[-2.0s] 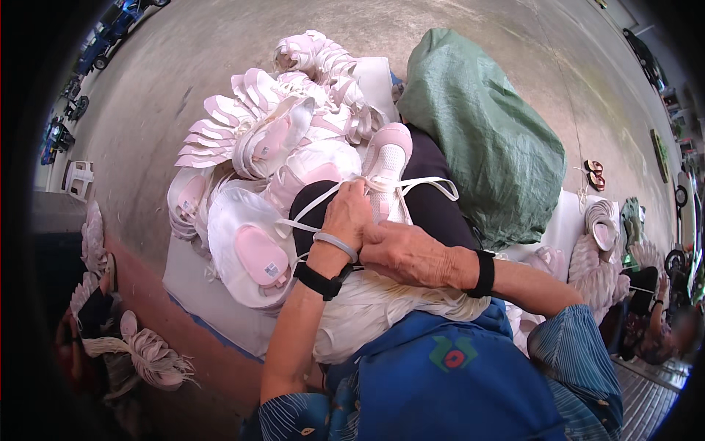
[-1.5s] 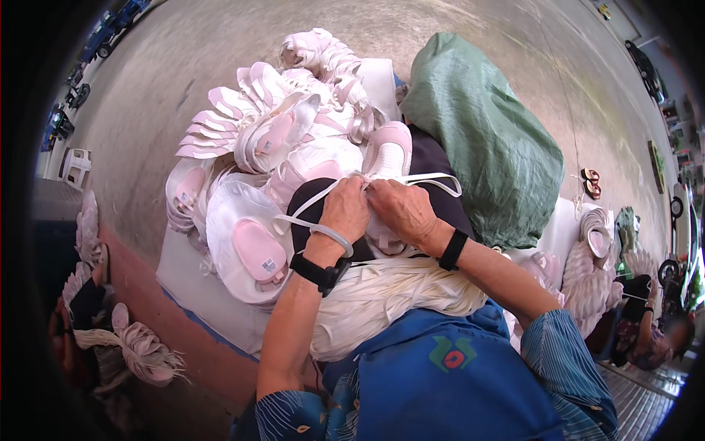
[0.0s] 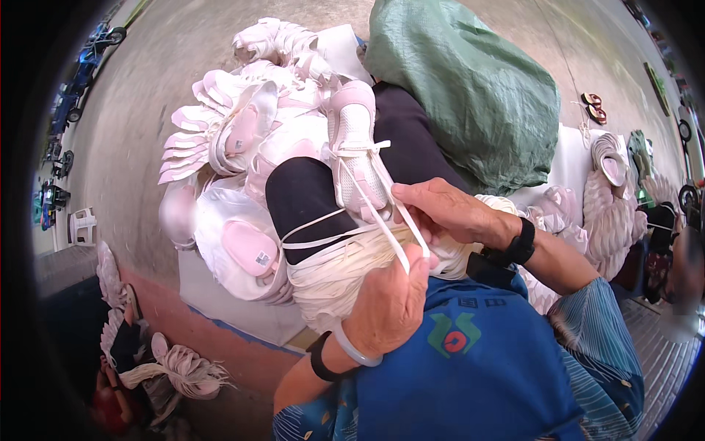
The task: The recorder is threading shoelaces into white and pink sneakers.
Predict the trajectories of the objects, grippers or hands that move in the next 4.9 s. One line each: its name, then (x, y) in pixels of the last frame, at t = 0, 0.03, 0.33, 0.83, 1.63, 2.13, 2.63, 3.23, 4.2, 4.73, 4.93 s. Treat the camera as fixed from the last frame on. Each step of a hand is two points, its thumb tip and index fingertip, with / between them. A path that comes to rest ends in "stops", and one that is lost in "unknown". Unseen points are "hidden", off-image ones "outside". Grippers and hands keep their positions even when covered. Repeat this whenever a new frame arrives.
flat white shoelace: (381, 198) (384, 200) (386, 197) (382, 197) (398, 183) (388, 193) (392, 186) (391, 192) (362, 188) (360, 197) (357, 201)
left hand: (416, 255)/(422, 254) (430, 263)/(432, 258) (460, 280)/(461, 276) (336, 167)/(331, 161) (334, 163)/(335, 163) (336, 155)/(334, 151) (342, 160)/(335, 154) (330, 160)/(324, 164) (379, 203)/(379, 208) (367, 230)/(364, 235) (360, 238)/(355, 244)
right hand: (394, 194)/(401, 226) (391, 194)/(394, 224) (388, 205)/(376, 216) (401, 248)/(399, 261) (450, 222)/(446, 232) (412, 244)/(408, 255) (430, 237)/(427, 246) (439, 250)/(436, 264) (370, 162)/(376, 153) (385, 152)/(388, 163) (381, 175)/(396, 172)

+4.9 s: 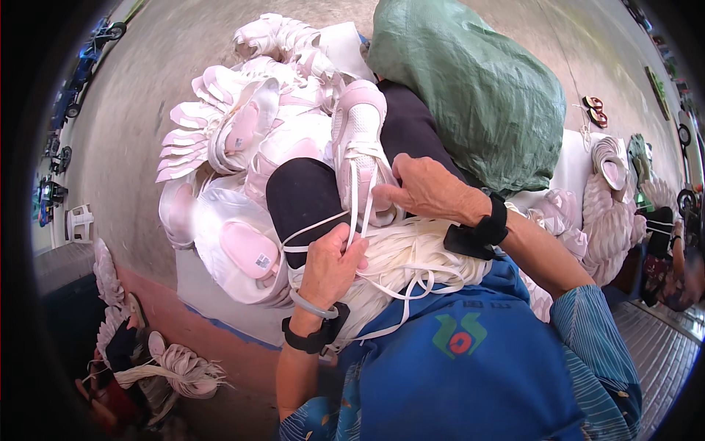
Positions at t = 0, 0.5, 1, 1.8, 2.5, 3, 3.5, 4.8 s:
flat white shoelace: (361, 204) (366, 203) (353, 206) (356, 221) (375, 209) (358, 198) (356, 151) (357, 157)
left hand: (364, 242)/(360, 248) (380, 240)/(379, 248) (356, 256)/(367, 267) (369, 323)/(380, 333) (426, 327)/(425, 333) (357, 180)/(377, 186) (201, 252)/(209, 241) (307, 180)/(297, 197)
right hand: (386, 178)/(401, 175) (389, 180)/(389, 161) (383, 172)/(365, 143) (350, 235)/(358, 240) (373, 235)/(375, 213) (356, 258)/(365, 263) (449, 139)/(446, 157) (438, 208)/(442, 206)

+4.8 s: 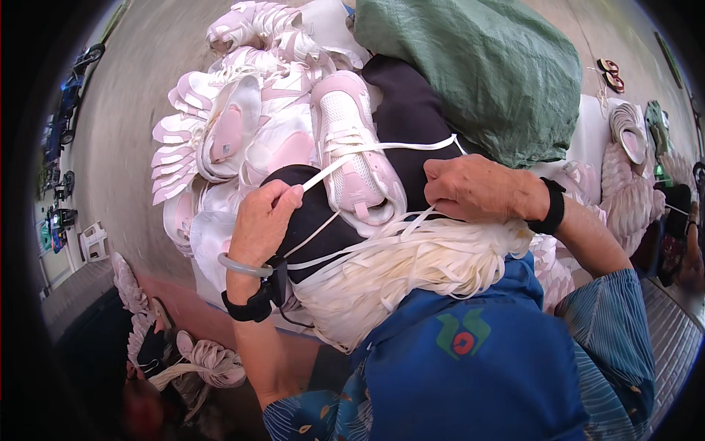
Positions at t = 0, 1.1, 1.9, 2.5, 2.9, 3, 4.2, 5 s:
flat white shoelace: (349, 155) (334, 165) (350, 152) (345, 150) (343, 151) (343, 150) (349, 143) (352, 144)
left hand: (297, 188)/(290, 205) (163, 266)/(167, 257) (314, 177)/(312, 175) (276, 180)/(278, 177) (313, 194)/(311, 192) (312, 187)/(308, 185) (316, 160)/(321, 166) (332, 161)/(326, 158)
right hand: (446, 207)/(450, 203) (389, 142)/(391, 137) (391, 144)/(387, 135) (393, 152)/(394, 146) (389, 154)/(391, 150) (389, 154)/(391, 150) (376, 170)/(399, 153) (382, 167)/(385, 158)

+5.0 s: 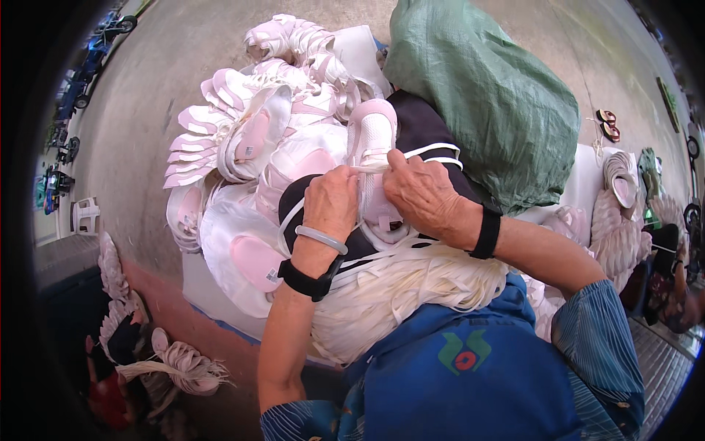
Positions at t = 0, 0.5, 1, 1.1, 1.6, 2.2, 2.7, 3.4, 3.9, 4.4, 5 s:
flat white shoelace: (377, 166) (377, 163) (379, 161) (378, 162) (374, 163) (363, 167) (363, 167) (366, 166) (367, 168) (374, 166) (366, 185)
left hand: (356, 179)/(350, 176) (359, 198)/(346, 178) (347, 195)/(352, 172) (349, 194)/(356, 173) (356, 179)/(360, 168) (367, 192)/(362, 188) (368, 189)/(365, 178) (366, 188)/(364, 176) (357, 189)/(350, 188) (340, 187)/(345, 201) (343, 212)/(345, 227)
right hand: (401, 190)/(404, 183) (382, 242)/(383, 234) (391, 218)/(389, 215) (393, 200)/(389, 197) (394, 180)/(395, 176) (399, 177)/(400, 172) (396, 180)/(399, 179) (389, 182)/(386, 170) (392, 179)/(383, 162) (353, 247)/(362, 239) (353, 303)/(348, 290)

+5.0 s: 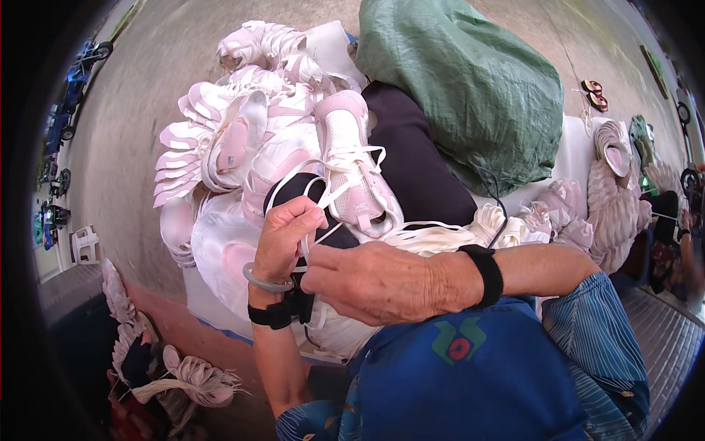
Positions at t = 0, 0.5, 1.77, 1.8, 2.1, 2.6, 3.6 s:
flat white shoelace: (337, 182) (322, 176) (342, 199) (343, 193) (349, 169) (344, 164) (352, 170)
left hand: (320, 212)/(324, 227) (354, 241)/(345, 248) (195, 299)/(206, 290) (220, 271)/(231, 265) (324, 179)/(318, 175) (327, 174)/(322, 172) (332, 178)/(338, 180)
right hand: (335, 302)/(328, 289) (352, 206)/(336, 197) (493, 140)/(485, 156) (440, 162)/(438, 169) (373, 172)/(381, 168) (365, 177)/(367, 170) (374, 165)/(370, 160)

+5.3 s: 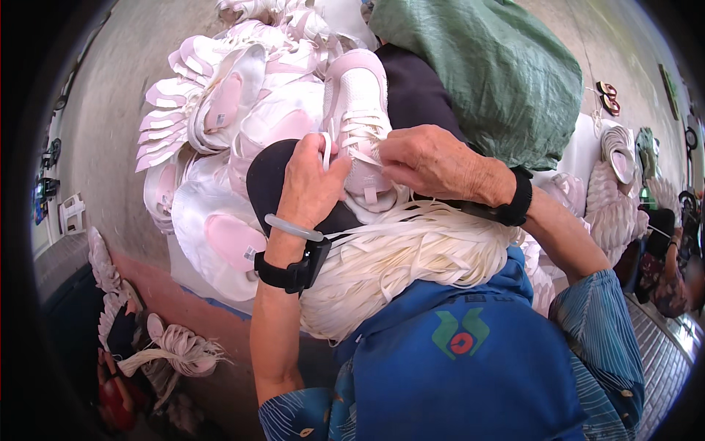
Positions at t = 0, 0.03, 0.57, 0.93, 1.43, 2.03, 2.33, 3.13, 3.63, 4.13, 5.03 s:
flat white shoelace: (361, 139) (362, 138) (357, 135) (360, 129) (366, 128) (367, 130) (368, 128) (365, 129) (353, 142) (353, 132) (363, 125)
left hand: (345, 157)/(331, 153) (344, 156)/(331, 152) (348, 161)/(337, 150) (359, 149)/(348, 138) (371, 152)/(365, 138) (370, 153)/(361, 145) (369, 153)/(360, 141) (368, 153)/(361, 144) (352, 171)/(344, 168) (364, 168)/(358, 158) (366, 154)/(361, 135)
right hand: (387, 178)/(397, 172) (388, 173)/(398, 168) (381, 146)/(393, 137) (385, 134)/(390, 130) (383, 130)/(385, 143) (394, 146)/(401, 138) (385, 137)/(389, 133) (389, 137)/(383, 138) (384, 147)/(384, 148) (381, 139)/(386, 141) (390, 127)/(390, 127)

